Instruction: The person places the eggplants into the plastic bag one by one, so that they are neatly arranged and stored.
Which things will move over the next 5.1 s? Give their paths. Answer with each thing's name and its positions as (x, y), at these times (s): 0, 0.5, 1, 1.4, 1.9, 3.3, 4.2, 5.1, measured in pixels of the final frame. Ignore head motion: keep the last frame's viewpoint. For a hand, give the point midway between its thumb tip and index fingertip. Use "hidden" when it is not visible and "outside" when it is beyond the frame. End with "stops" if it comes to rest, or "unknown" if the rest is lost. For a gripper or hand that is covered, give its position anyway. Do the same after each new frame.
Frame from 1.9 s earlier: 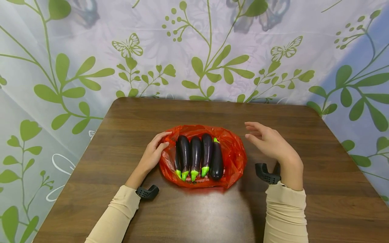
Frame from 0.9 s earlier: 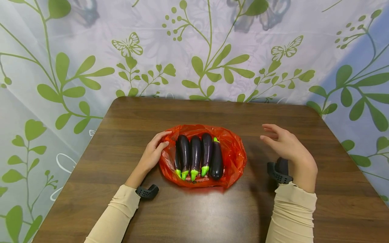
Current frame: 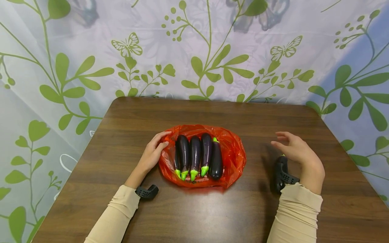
dark purple eggplant with green stem: (281, 173) (281, 173) (281, 173) (281, 173) (281, 173) (276, 173) (274, 167) (257, 155)
right hand: (278, 138) (283, 144) (283, 148) (281, 151) (282, 152) (278, 155) (275, 150) (260, 140)

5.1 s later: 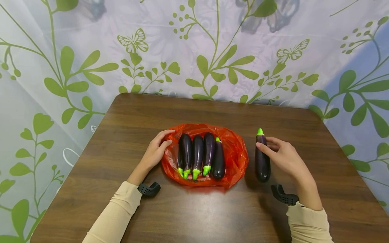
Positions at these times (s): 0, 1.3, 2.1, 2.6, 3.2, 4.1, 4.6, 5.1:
dark purple eggplant with green stem: (263, 157) (229, 155) (230, 155) (230, 157) (232, 157) (231, 159) (231, 160) hidden
right hand: (264, 142) (229, 141) (231, 142) (230, 143) (234, 144) (231, 148) (230, 145) unknown

